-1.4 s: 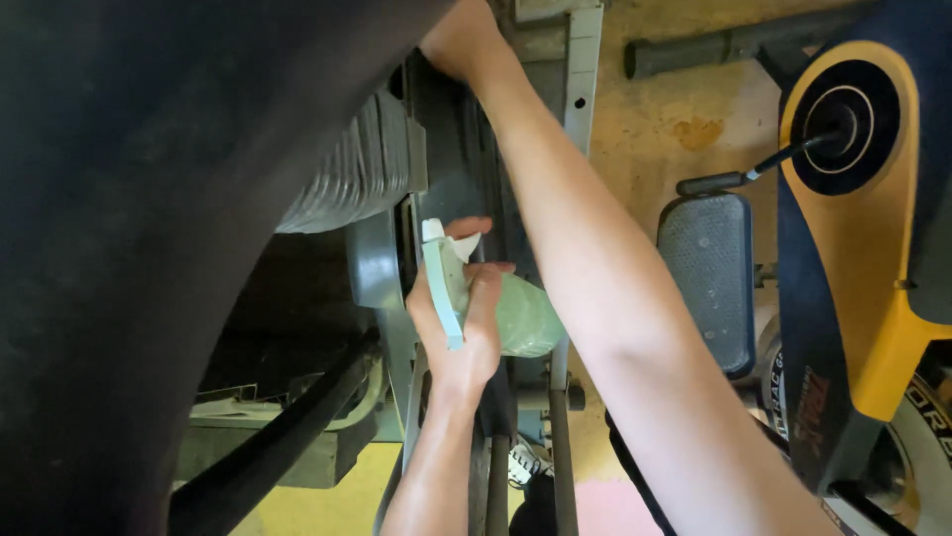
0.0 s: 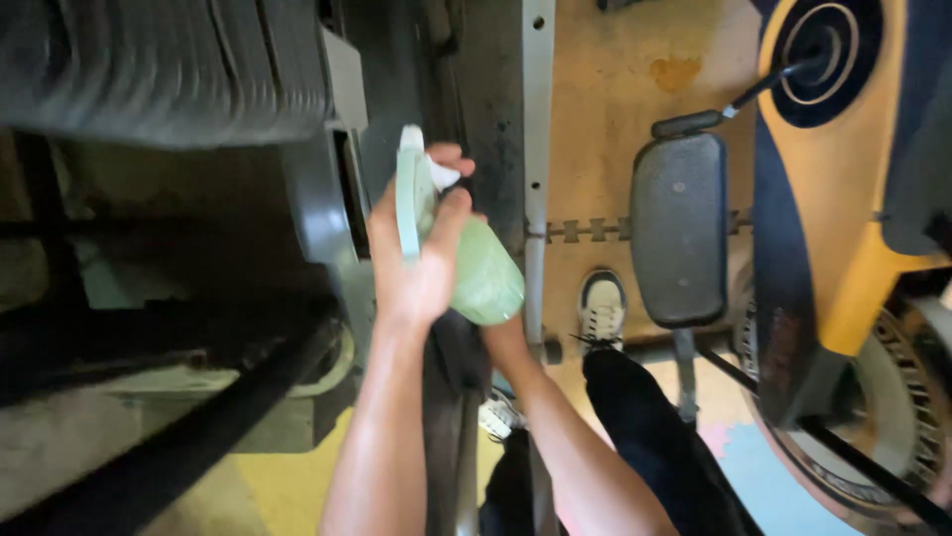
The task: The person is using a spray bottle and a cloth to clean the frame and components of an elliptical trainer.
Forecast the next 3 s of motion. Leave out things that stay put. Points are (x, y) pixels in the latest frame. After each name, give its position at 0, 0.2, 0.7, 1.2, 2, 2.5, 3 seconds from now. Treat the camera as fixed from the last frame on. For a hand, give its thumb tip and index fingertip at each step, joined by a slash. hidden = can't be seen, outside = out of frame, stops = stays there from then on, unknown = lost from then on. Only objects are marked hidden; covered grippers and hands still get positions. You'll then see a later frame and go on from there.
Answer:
green spray bottle: (458, 246) (452, 240) (453, 456) outside outside outside outside
gray cleaning cloth: hidden (481, 335) (533, 409) (540, 480) outside outside outside
left hand: (457, 195)/(450, 153) (442, 187)/(436, 142) (434, 422)/(419, 368) outside outside outside outside
right hand: (474, 283)/(478, 252) (482, 329)/(477, 314) (540, 398)/(533, 381) (553, 487)/(546, 457) outside outside outside

